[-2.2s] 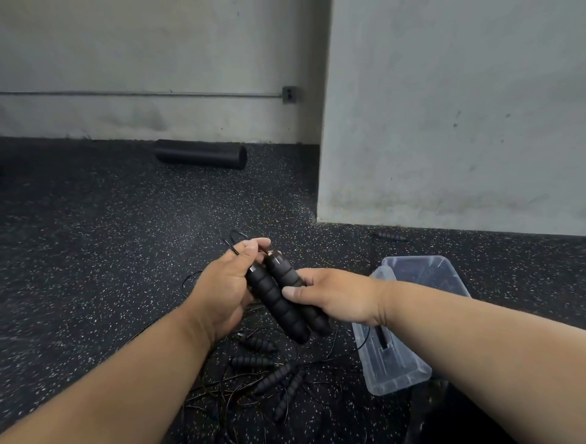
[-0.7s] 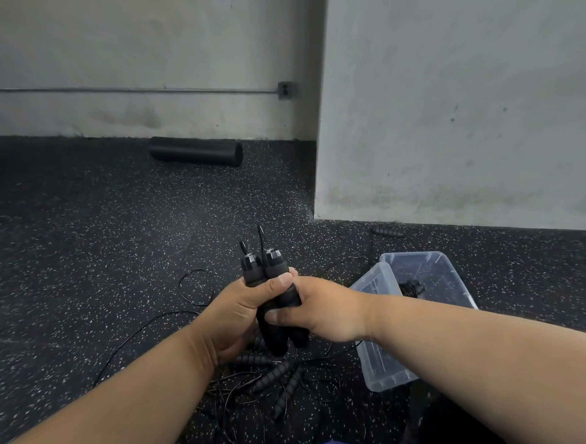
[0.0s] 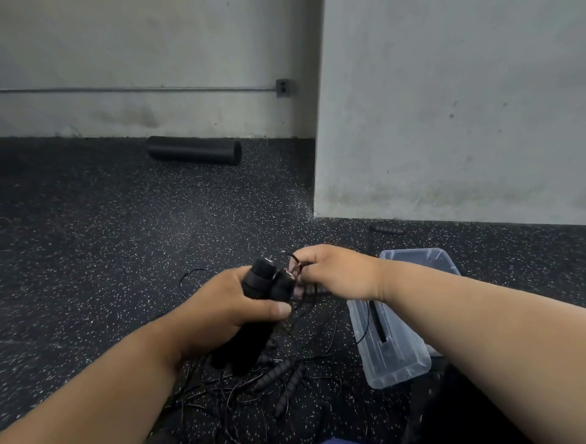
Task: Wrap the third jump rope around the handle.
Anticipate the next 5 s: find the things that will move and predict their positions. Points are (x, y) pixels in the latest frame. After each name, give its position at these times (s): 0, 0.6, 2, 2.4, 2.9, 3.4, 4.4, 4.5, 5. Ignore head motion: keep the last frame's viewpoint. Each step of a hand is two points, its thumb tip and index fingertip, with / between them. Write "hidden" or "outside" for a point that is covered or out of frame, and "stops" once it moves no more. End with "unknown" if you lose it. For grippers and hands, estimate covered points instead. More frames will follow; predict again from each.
black jump rope with foam handles: (256, 316) (249, 285) (246, 268) (236, 258) (237, 265) (260, 277) (249, 266) (250, 265) (258, 279)
left hand: (291, 318)/(287, 299) (253, 256)/(268, 247) (256, 236)/(255, 245) (223, 220)/(244, 236) (226, 227)/(248, 238) (248, 239)/(285, 251) (231, 237)/(254, 247) (236, 237)/(260, 247) (271, 311)/(250, 240)
right hand: (297, 278)/(290, 285) (283, 241)/(272, 247) (299, 229)/(298, 240) (301, 233)/(305, 249) (281, 263)/(270, 283) (262, 268)/(260, 252) (258, 272)/(255, 263) (263, 269)/(258, 262) (278, 279)/(284, 283)

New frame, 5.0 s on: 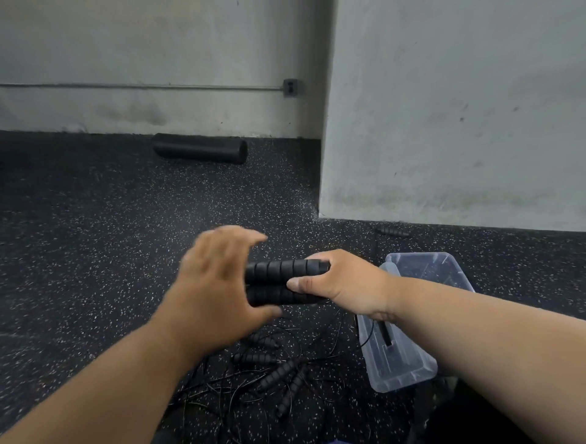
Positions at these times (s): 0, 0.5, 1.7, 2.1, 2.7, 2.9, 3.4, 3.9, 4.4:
black jump rope with foam handles: (270, 281) (261, 266) (292, 299) (252, 284) (267, 291) (274, 300) (299, 312) (253, 309) (242, 264)
left hand: (283, 314)/(263, 241) (260, 287)/(260, 243) (303, 311)/(294, 286) (255, 292)/(257, 256) (262, 305)/(256, 286) (269, 316)/(260, 293) (305, 330)/(305, 307) (243, 320)/(250, 296) (261, 280)/(251, 273)
right hand: (290, 282)/(296, 285) (314, 258)/(310, 261) (322, 253)/(322, 255) (303, 292)/(313, 300) (304, 325)/(322, 324) (305, 314)/(324, 307) (306, 281)/(334, 278) (286, 295)/(289, 298) (286, 288)/(313, 308)

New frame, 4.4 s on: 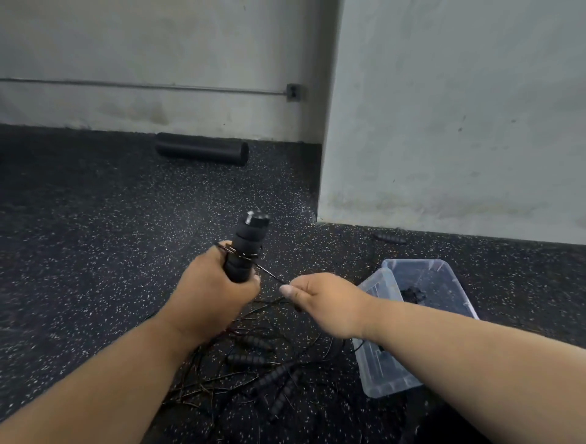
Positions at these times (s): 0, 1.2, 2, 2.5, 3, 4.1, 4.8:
black jump rope with foam handles: (240, 263) (217, 271) (230, 244) (299, 345) (201, 247) (250, 306) (226, 249)
left hand: (258, 280)/(248, 272) (229, 292)/(226, 271) (258, 257)/(232, 219) (298, 346)/(309, 334) (208, 263)/(197, 228) (246, 317)/(251, 291) (250, 256)/(230, 228)
right hand: (282, 289)/(308, 309) (292, 320)/(310, 321) (291, 285)/(314, 305) (303, 290)/(335, 275) (303, 279)/(325, 288) (288, 303)/(306, 300) (285, 295)/(314, 303)

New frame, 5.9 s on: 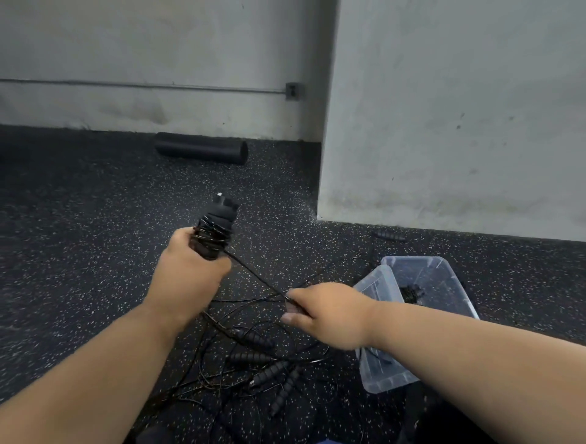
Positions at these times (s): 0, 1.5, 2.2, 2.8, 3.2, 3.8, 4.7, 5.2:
black jump rope with foam handles: (209, 243) (268, 302) (244, 258) (196, 236) (182, 234) (211, 240) (256, 264) (235, 257)
left hand: (225, 258)/(210, 235) (277, 325)/(295, 276) (241, 272)/(267, 256) (197, 234)/(215, 226) (200, 235)/(186, 219) (228, 245)/(221, 226) (272, 275)/(262, 267) (250, 261)/(238, 256)
right hand: (282, 316)/(304, 317) (360, 321)/(330, 288) (333, 282)/(333, 288) (358, 272)/(348, 275) (395, 246)/(387, 248) (380, 278)/(376, 293) (300, 292)/(295, 291) (296, 340)/(296, 319)

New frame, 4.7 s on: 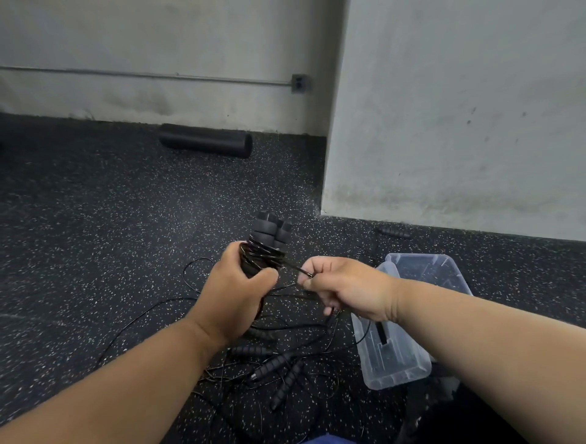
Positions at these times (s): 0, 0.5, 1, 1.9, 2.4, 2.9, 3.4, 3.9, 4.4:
black jump rope with foam handles: (261, 258) (240, 251) (294, 308) (298, 309) (300, 306) (234, 245) (246, 270) (300, 304) (315, 328)
left hand: (277, 270)/(267, 262) (254, 256)/(243, 249) (315, 332)/(296, 300) (307, 336)/(318, 290) (309, 331)/(324, 278) (240, 236)/(255, 236) (264, 273)/(231, 266) (318, 320)/(297, 297) (335, 349)/(313, 323)
right hand: (305, 288)/(300, 286) (301, 336)/(300, 315) (315, 359)/(307, 303) (305, 271)/(323, 279) (362, 314)/(336, 291) (344, 335)/(317, 333) (330, 317)/(308, 327) (339, 279)/(328, 288) (319, 275)/(314, 275)

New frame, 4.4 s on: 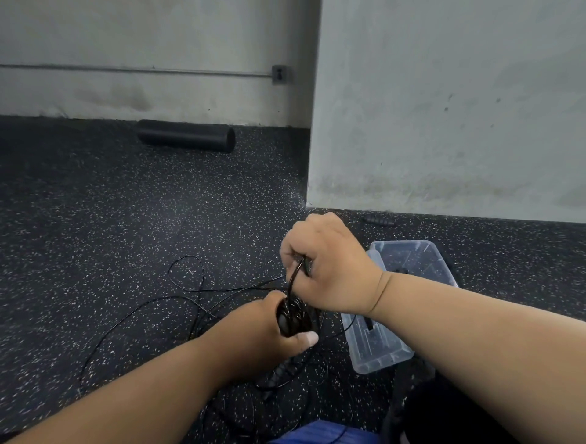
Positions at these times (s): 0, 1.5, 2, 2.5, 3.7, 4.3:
black jump rope with foam handles: (295, 317) (313, 311) (192, 248) (250, 278) (284, 287) (285, 275)
left hand: (315, 337)/(294, 312) (325, 346)/(312, 250) (211, 241)/(202, 254) (257, 298)/(241, 273) (300, 311)/(290, 269) (291, 292)/(289, 262)

